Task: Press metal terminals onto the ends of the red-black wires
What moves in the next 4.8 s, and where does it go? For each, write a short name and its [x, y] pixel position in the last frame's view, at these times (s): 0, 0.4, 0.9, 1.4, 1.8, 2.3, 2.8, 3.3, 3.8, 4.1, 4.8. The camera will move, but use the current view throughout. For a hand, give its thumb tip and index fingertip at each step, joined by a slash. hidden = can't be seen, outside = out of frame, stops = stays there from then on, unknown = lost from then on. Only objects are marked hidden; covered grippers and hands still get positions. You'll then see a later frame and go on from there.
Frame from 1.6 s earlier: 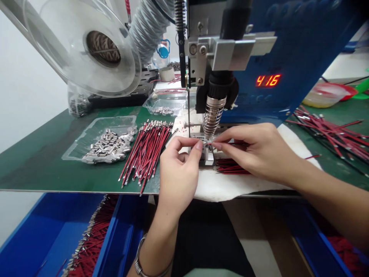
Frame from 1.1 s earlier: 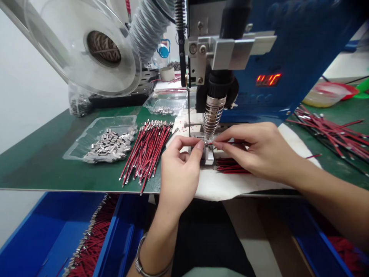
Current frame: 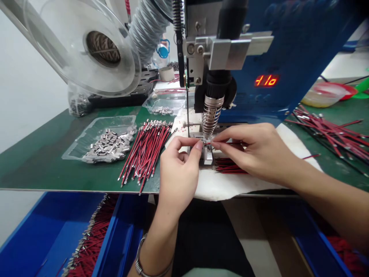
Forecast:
right hand: [215, 143]/[211, 150] [215, 144]/[211, 150] [215, 143]/[215, 148] [212, 142]/[215, 148] [210, 142]/[216, 148] [209, 142]/[215, 149] [204, 141]/[216, 148] [205, 141]/[216, 148] [201, 142]/[217, 148] [202, 141]/[218, 147] [198, 143]/[218, 147]

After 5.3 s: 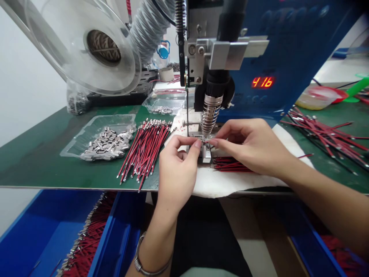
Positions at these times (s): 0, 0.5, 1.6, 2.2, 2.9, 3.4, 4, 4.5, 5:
right hand: [207, 141]/[215, 146] [209, 140]/[215, 146] [211, 140]/[216, 147] [209, 141]/[216, 147] [209, 140]/[217, 146] [210, 140]/[216, 146] [210, 140]/[217, 147] [214, 144]/[219, 150] [219, 141]/[218, 146]

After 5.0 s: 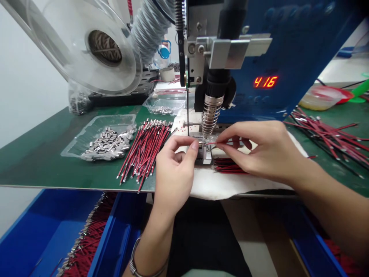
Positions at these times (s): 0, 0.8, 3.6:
small metal terminal: [200, 142] [152, 100] hidden
red-black wire: [218, 143] [237, 168] hidden
red-black wire: [310, 157] [310, 157] [302, 158]
left hand: [199, 140]/[197, 145] [151, 101]/[149, 104] unknown
right hand: [220, 142]/[219, 147] [246, 166]/[242, 170] [305, 160]/[293, 152]

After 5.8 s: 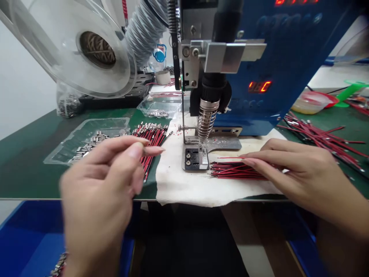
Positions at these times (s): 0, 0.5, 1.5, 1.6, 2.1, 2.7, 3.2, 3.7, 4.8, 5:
red-black wire: [239, 158] [232, 153] [217, 170] [217, 170] [216, 166] [218, 165] [220, 166] [216, 165] [220, 166] [224, 162]
small metal terminal: [144, 145] [186, 149] [188, 151] [187, 151] [186, 151] [186, 152] [188, 153] [188, 153] [187, 148] [185, 142]
left hand: [144, 140]/[147, 143] [186, 140]/[184, 143] [183, 144]/[184, 148] [182, 144]/[182, 148] [181, 144]/[181, 147] [180, 144]/[181, 148] [183, 144]/[184, 149] [184, 144]/[185, 149] [185, 140]/[184, 143] [187, 136]/[184, 138]
right hand: [249, 161]/[236, 161] [243, 159]/[236, 161] [220, 173]/[214, 174] [221, 174]/[214, 175] [219, 169]/[216, 173] [220, 171]/[217, 171] [222, 171]/[220, 171] [219, 168]/[214, 166] [222, 169]/[217, 171] [229, 163]/[223, 166]

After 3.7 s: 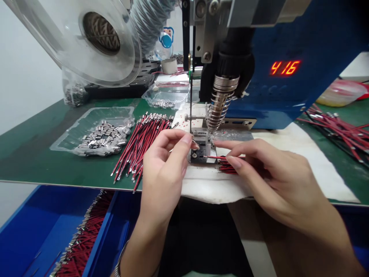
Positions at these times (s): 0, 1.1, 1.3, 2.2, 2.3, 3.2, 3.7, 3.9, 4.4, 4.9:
red-black wire: [226, 158] [231, 160] [235, 155] [220, 143] [219, 143] [219, 143] [217, 143] [217, 143] [221, 142] [221, 143]
small metal terminal: [195, 144] [193, 137] [191, 131] [202, 140] stops
left hand: [190, 133]/[191, 139] [192, 128]/[190, 132] [194, 124]/[191, 127] [199, 135]/[201, 134] [199, 135]/[201, 134] [199, 135]/[202, 133] [201, 134]/[201, 134] [200, 134]/[201, 133] [199, 135]/[200, 134] [202, 136]/[203, 134]
right hand: [230, 161]/[224, 159] [233, 162]/[227, 165] [242, 156]/[234, 159] [228, 145]/[213, 142] [227, 146]/[213, 142] [221, 143]/[215, 143] [219, 144]/[211, 143] [220, 144]/[211, 143] [226, 140]/[216, 144] [225, 142]/[216, 144]

